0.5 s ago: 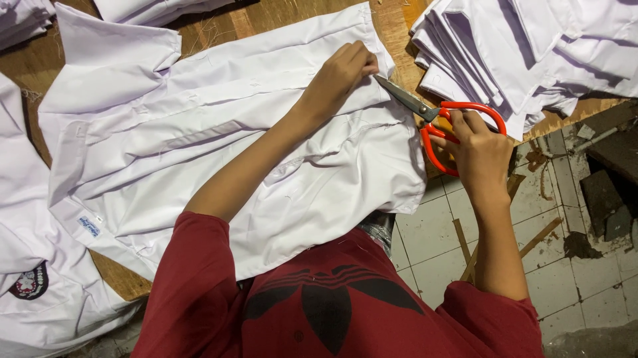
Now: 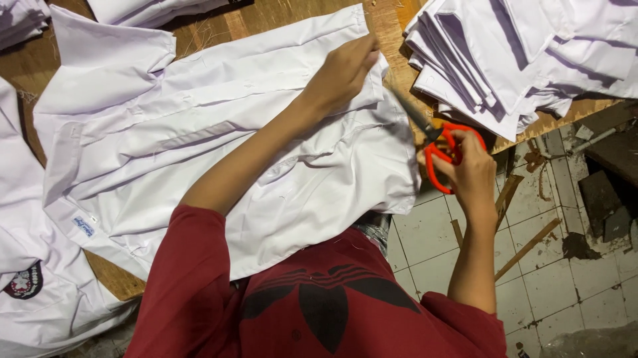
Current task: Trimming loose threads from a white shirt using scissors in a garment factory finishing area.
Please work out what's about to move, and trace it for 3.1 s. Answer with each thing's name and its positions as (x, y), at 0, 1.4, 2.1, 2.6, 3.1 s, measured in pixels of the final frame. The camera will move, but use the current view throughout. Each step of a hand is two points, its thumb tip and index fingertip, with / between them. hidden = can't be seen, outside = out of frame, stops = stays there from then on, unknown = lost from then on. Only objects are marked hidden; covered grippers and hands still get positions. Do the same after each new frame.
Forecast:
red-handled scissors: (435, 134) (440, 151) (446, 168) (441, 172) (449, 167)
left hand: (377, 53)/(373, 61) (357, 97)/(353, 99) (389, 122)/(389, 115) (409, 87)/(399, 92) (389, 121)/(386, 115)
right hand: (427, 156)/(450, 136) (426, 174)/(454, 150) (433, 192)/(459, 167) (429, 195)/(454, 170) (431, 192)/(465, 170)

